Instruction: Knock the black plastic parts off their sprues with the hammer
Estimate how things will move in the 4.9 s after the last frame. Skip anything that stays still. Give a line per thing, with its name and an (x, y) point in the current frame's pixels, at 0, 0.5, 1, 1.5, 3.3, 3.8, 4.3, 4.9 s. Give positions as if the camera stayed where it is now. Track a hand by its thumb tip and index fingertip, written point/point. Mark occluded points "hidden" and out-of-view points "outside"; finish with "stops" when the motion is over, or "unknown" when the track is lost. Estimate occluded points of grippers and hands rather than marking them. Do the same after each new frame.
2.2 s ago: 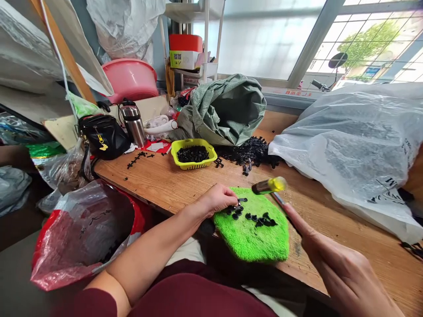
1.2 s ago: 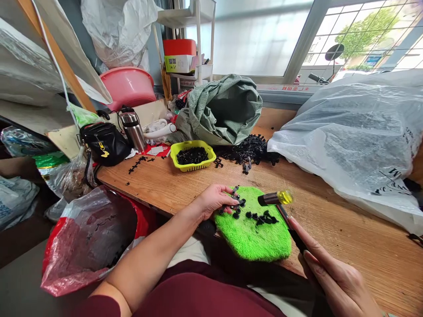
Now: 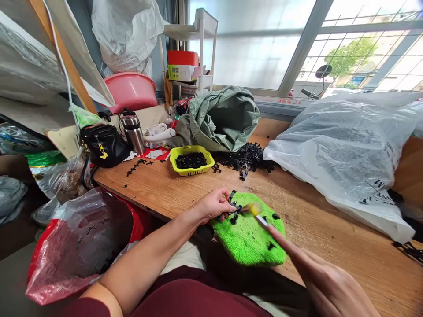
hammer with yellow and black tips: (264, 224) (269, 216) (302, 239) (306, 235) (270, 231) (289, 233) (307, 235) (302, 234)
black plastic sprue with parts: (233, 207) (236, 207) (233, 206) (225, 202) (233, 206) (234, 205) (234, 216) (252, 224)
left hand: (238, 209)/(229, 199) (239, 209)/(228, 200) (242, 209)/(230, 201) (235, 204)/(222, 198) (240, 207)/(227, 201) (241, 208)/(227, 201) (242, 210)/(242, 211) (256, 215)/(257, 216)
right hand: (298, 257)/(275, 225) (292, 244)/(273, 218) (310, 253)/(297, 260) (311, 255)/(296, 257) (289, 254)/(277, 252) unknown

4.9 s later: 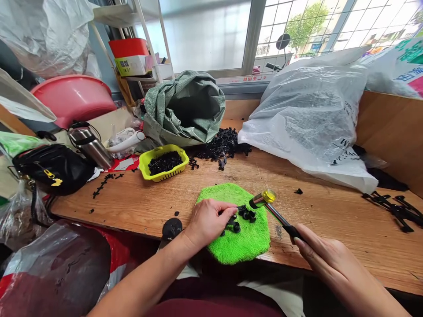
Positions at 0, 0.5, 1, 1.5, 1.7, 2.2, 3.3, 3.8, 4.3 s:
hammer with yellow and black tips: (280, 218) (294, 212) (266, 217) (282, 207) (293, 205) (285, 209) (267, 203) hidden hidden
black plastic sprue with parts: (233, 219) (234, 219) (232, 218) (232, 220) (233, 219) (233, 221) (209, 187) (220, 184) (221, 184)
left hand: (235, 210)/(238, 209) (235, 211)/(236, 213) (233, 209)/(229, 220) (233, 209)/(229, 222) (234, 209)/(230, 222) (236, 210)/(230, 223) (215, 189)/(208, 185) (227, 182)/(223, 182) (227, 184)/(220, 180)
right hand: (296, 239)/(291, 248) (308, 235)/(300, 237) (285, 231)/(283, 241) (305, 227)/(308, 241) (298, 230)/(296, 239) (288, 231)/(288, 240) (277, 216)/(276, 228) unknown

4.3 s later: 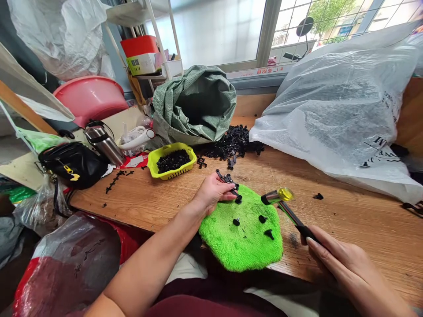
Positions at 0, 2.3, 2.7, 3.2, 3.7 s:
hammer with yellow and black tips: hidden (377, 230) (373, 232) (381, 232) outside
small black plastic part: (281, 207) (281, 207) (281, 207) (268, 198) (237, 206)
left hand: (236, 185)/(229, 181) (209, 164)/(209, 167) (253, 182)/(252, 185) (272, 198)/(273, 202) (269, 190)/(266, 195)

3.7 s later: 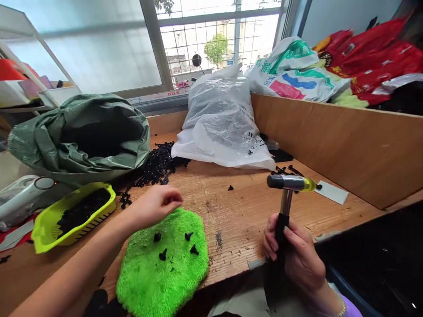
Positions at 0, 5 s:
left hand: (185, 205)/(187, 209) (140, 232)/(142, 234)

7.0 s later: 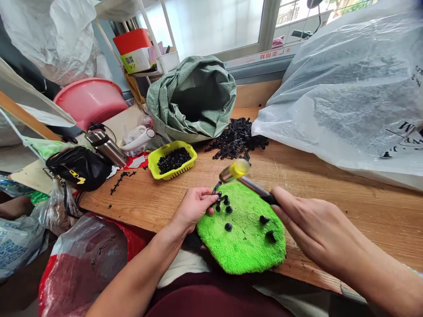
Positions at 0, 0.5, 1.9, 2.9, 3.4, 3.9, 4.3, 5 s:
hammer with yellow and black tips: (257, 189) (249, 202) (257, 211) (301, 231) (298, 243) (291, 242) (280, 244) (277, 234)
black plastic sprue with parts: (220, 198) (219, 196) (214, 199) (214, 208) (216, 210) (219, 208) stops
left hand: (223, 198)/(222, 197) (224, 197)/(218, 196) (224, 201)/(217, 196) (217, 205)/(215, 204) (222, 218)/(212, 202) (225, 208)/(216, 203) (221, 208)/(210, 200) (221, 208)/(208, 199)
right hand: (269, 211)/(272, 220) (269, 212)/(268, 218) (284, 226)/(286, 238) (324, 257)/(312, 268) (319, 269)/(317, 285) (309, 269)/(308, 286) (301, 273)/(297, 280) (280, 268)/(282, 277)

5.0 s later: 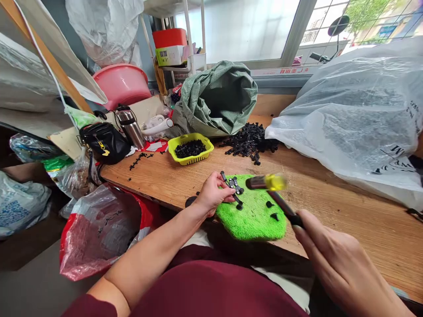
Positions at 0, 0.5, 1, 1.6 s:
hammer with yellow and black tips: (284, 207) (270, 213) (277, 213) (305, 218)
black plastic sprue with parts: (232, 188) (231, 186) (228, 196) (254, 206)
left hand: (235, 190)/(224, 181) (234, 189)/(225, 181) (234, 190)/(236, 189) (256, 198)/(257, 199)
right hand: (285, 229)/(284, 239) (292, 233)/(288, 241) (293, 228)/(287, 235) (316, 239)/(306, 243)

